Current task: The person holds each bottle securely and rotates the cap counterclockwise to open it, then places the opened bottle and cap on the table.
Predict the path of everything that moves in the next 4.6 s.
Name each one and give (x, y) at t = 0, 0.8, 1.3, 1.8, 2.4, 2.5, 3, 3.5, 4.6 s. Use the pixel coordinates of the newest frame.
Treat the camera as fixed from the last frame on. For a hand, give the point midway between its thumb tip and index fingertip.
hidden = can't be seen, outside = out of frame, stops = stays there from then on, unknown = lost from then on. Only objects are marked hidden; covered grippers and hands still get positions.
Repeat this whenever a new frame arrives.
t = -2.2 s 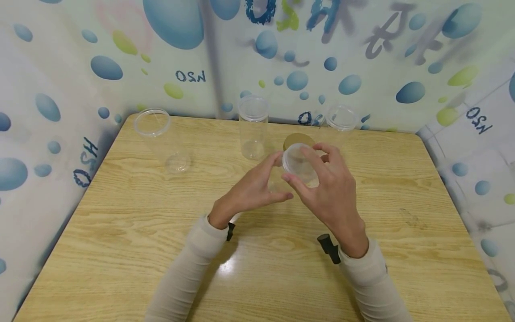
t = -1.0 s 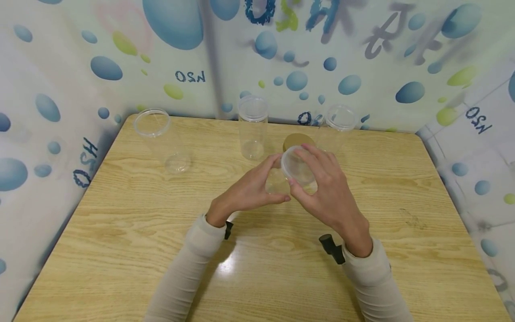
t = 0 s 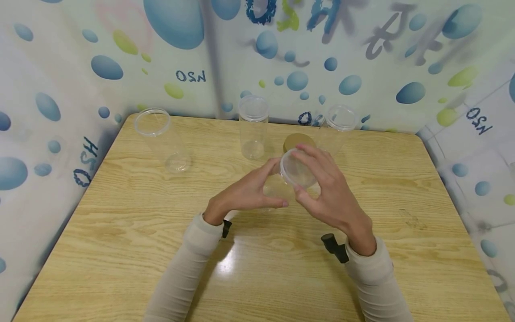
tall clear plastic jar: (282, 180) (252, 157) (232, 143) (216, 141) (207, 142) stops
clear plastic lid: (299, 167) (311, 163) (297, 174) (288, 188) (289, 192) stops
left hand: (286, 180) (249, 149) (226, 136) (210, 134) (199, 134) (197, 133) (198, 125) (239, 135) (251, 120)
right hand: (290, 169) (300, 158) (292, 172) (285, 186) (289, 190) stops

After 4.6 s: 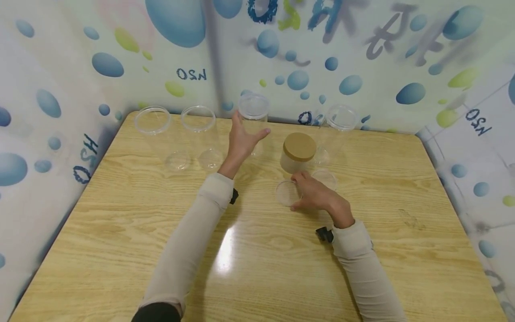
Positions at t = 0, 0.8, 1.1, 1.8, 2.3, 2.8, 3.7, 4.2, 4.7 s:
tall clear plastic jar: (253, 130) (255, 148) (259, 159) (274, 170) (274, 171) (272, 175) (273, 183) (277, 176) (278, 177)
clear plastic lid: (253, 106) (260, 128) (268, 145) (286, 161) (285, 160) (284, 162) (284, 169) (286, 159) (287, 160)
left hand: (251, 119) (252, 140) (256, 153) (271, 164) (271, 168) (276, 172) (281, 182) (282, 170) (283, 171)
right hand: (287, 193) (287, 190) (290, 178) (277, 162) (277, 163) (277, 165) (284, 166) (283, 162) (280, 164)

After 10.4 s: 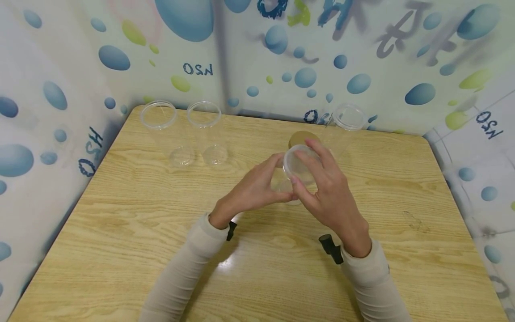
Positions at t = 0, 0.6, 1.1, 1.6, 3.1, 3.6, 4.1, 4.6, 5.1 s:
tall clear plastic jar: (286, 178) (284, 178) (280, 177) (259, 168) (204, 164) stops
clear plastic lid: (302, 165) (301, 165) (300, 166) (316, 163) (317, 200) (319, 208) stops
left hand: (291, 176) (289, 177) (284, 174) (260, 161) (201, 158) (200, 160) (195, 156) (208, 142) (281, 156)
right hand: (291, 164) (296, 162) (294, 165) (309, 162) (317, 198) (317, 208) stops

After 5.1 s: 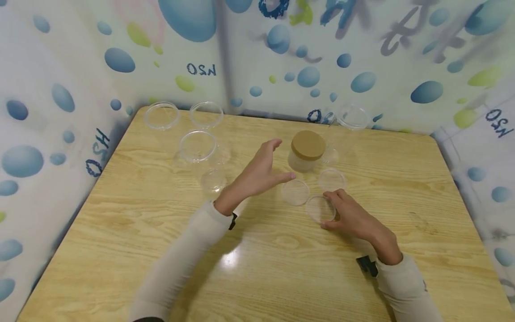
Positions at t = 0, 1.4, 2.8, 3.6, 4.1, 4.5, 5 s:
short jar with gold lid: (307, 151) (303, 150) (283, 148) (284, 156) (290, 165) (294, 168) (295, 169)
left hand: (284, 156) (298, 150) (280, 146) (279, 155) (286, 164) (291, 166) (292, 168)
right hand: (319, 210) (319, 210) (318, 211) (315, 186) (294, 168) (287, 166) (287, 166)

